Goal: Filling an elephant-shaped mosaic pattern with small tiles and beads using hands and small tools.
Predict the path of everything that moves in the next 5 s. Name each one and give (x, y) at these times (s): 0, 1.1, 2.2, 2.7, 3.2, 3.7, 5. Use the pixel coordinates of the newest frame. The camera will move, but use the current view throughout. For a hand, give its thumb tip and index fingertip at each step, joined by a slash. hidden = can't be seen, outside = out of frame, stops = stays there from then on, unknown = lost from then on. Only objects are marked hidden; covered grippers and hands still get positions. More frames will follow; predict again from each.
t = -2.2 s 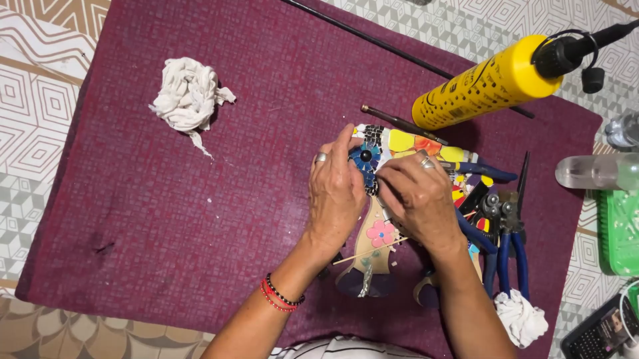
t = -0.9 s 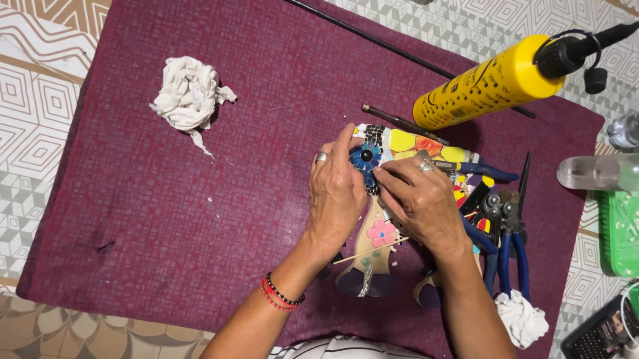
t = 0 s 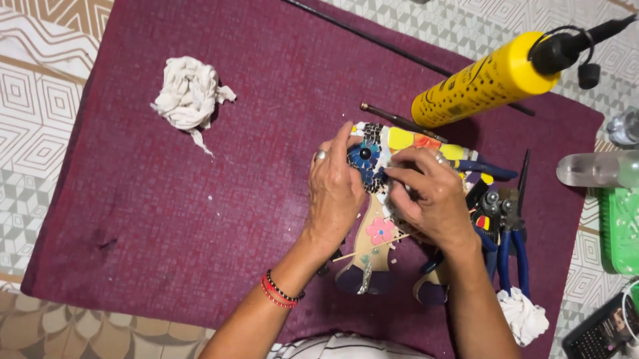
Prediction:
tiny black mosaic tile: hidden hidden hidden hidden hidden (403, 218) (403, 194)
left hand: (345, 169)/(348, 125) (345, 169)/(349, 124) (373, 183)/(395, 164) (385, 196)/(404, 190) (406, 229)/(400, 230) (401, 226)/(401, 224) (395, 200)/(403, 191)
right hand: (391, 179)/(387, 174) (384, 184)/(376, 179) (430, 224)/(424, 221) (416, 229)/(417, 232) (410, 225)/(415, 234) (407, 226)/(407, 222) (408, 197)/(402, 195)

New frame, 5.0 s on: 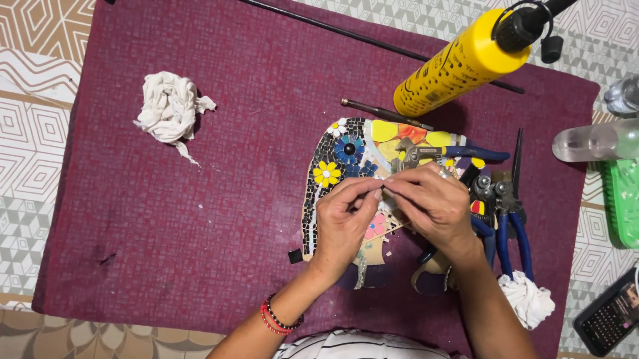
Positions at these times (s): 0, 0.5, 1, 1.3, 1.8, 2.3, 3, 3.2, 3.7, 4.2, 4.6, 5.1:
tiny black mosaic tile: (383, 185) (379, 162) (364, 150) (362, 151) hidden hidden hidden hidden hidden hidden hidden hidden
left hand: (377, 192)/(383, 183) (360, 192)/(356, 176) (356, 194)/(354, 185) (357, 193)/(357, 184) (359, 194)/(359, 182) (360, 193)/(360, 181) (359, 193)/(360, 183) (362, 195)/(359, 183) (381, 198)/(392, 179) (368, 201)/(382, 173) (389, 208)/(390, 174) (393, 210)/(378, 177)
right hand: (388, 189)/(382, 187) (383, 163)/(383, 164) (366, 148)/(368, 151) (362, 148)/(366, 151) (375, 149)/(371, 148) (372, 161)/(363, 153) (373, 165)/(365, 152) (388, 155)/(378, 147) (409, 206)/(411, 203) (398, 212)/(397, 206) (403, 206)/(401, 199) (400, 203)/(401, 194)

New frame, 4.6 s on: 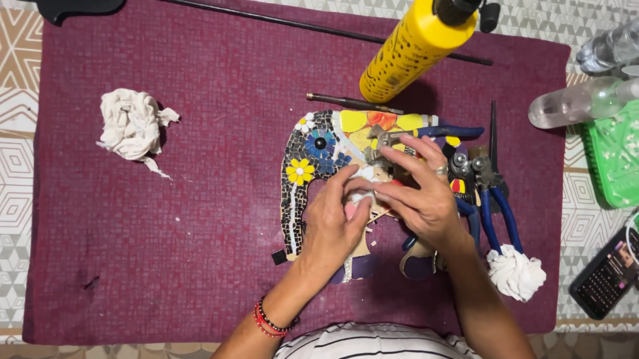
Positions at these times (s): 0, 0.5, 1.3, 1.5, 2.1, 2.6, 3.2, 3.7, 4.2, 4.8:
left hand: (362, 199)/(357, 164) (366, 200)/(349, 168) (367, 199)/(345, 168) (368, 199)/(345, 169) (363, 196)/(338, 178) (360, 195)/(337, 183) (355, 194)/(337, 185) (326, 182)/(312, 171) (329, 186)/(331, 169) (351, 172)/(354, 146)
right hand: (374, 195)/(371, 189) (371, 192)/(370, 183) (371, 193)/(373, 187) (372, 194)/(375, 189) (365, 193)/(365, 193) (361, 189)/(362, 188) (359, 186)/(359, 185) (381, 171)/(381, 168) (376, 185)/(378, 183) (375, 189)/(379, 185)

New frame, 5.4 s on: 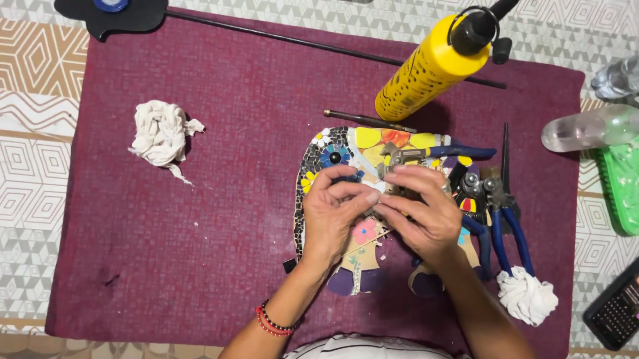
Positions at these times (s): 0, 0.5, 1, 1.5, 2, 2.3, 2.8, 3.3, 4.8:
left hand: (374, 195)/(353, 171) (375, 206)/(355, 179) (336, 187)/(323, 165) (343, 196)/(346, 164) (350, 201)/(357, 167) (347, 201)/(360, 168) (342, 198)/(356, 165) (379, 215)/(369, 179) (370, 209)/(366, 187)
right hand: (372, 205)/(379, 198) (383, 195)/(388, 194) (385, 191)/(386, 189) (383, 194)/(378, 193) (378, 205)/(375, 203) (377, 227)/(360, 223) (372, 223)/(373, 221) (382, 206)/(384, 203) (376, 207)/(376, 204)

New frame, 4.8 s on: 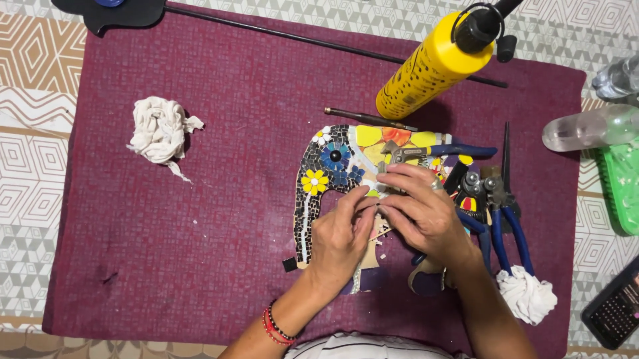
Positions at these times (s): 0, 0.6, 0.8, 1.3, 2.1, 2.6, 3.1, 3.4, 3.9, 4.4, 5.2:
tiny black mosaic tile: (378, 204) (355, 162) (348, 165) (366, 157) (351, 159) (350, 160) (350, 159) hidden hidden hidden hidden
left hand: (371, 208)/(368, 185) (411, 252)/(406, 257) (416, 248)/(413, 253) (418, 254)/(418, 249) (411, 247)/(410, 256) (410, 247)/(408, 257) (413, 249)/(412, 256) (413, 250)/(414, 255) (411, 248)/(413, 256) (414, 249)/(411, 257) (412, 253)/(415, 256)
right hand: (377, 206)/(378, 202) (357, 160)/(361, 155) (350, 164)/(355, 159) (371, 151)/(372, 150) (350, 156)/(356, 160) (349, 156)/(353, 160) (351, 157)/(355, 160) (358, 154)/(355, 148) (363, 169)/(353, 161) (368, 164)/(353, 157) (367, 162)/(354, 160)

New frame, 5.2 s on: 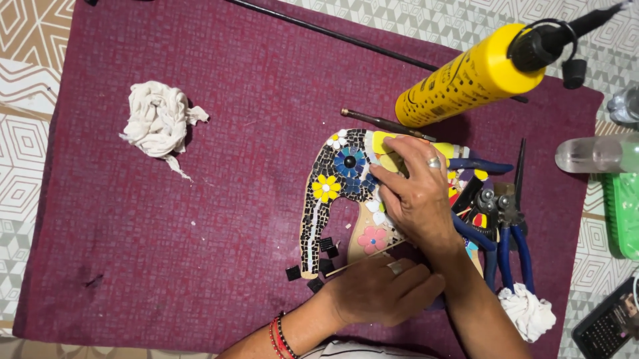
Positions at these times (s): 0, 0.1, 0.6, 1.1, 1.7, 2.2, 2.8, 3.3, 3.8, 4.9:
tile nippers with blue and yellow handles: (452, 164) (452, 164) (452, 164) (452, 164) (444, 187) (452, 191) (468, 186) (463, 200) (451, 186) (444, 193)
left hand: (434, 277)/(436, 280) (438, 277)/(427, 273) (357, 201)/(368, 180) (389, 218)/(400, 209) (388, 220)/(405, 211) (402, 243)/(404, 237) (398, 216)/(402, 212) (428, 215)/(427, 215) (386, 220)/(396, 210) (407, 217)/(408, 213)
right hand: (385, 172)/(373, 169) (395, 173)/(377, 166) (441, 199)/(431, 196) (441, 213)/(445, 186) (432, 223)/(457, 160) (458, 203)/(476, 162) (492, 183)/(493, 161) (471, 194)/(471, 178) (459, 219)/(475, 164) (442, 204)/(453, 174)

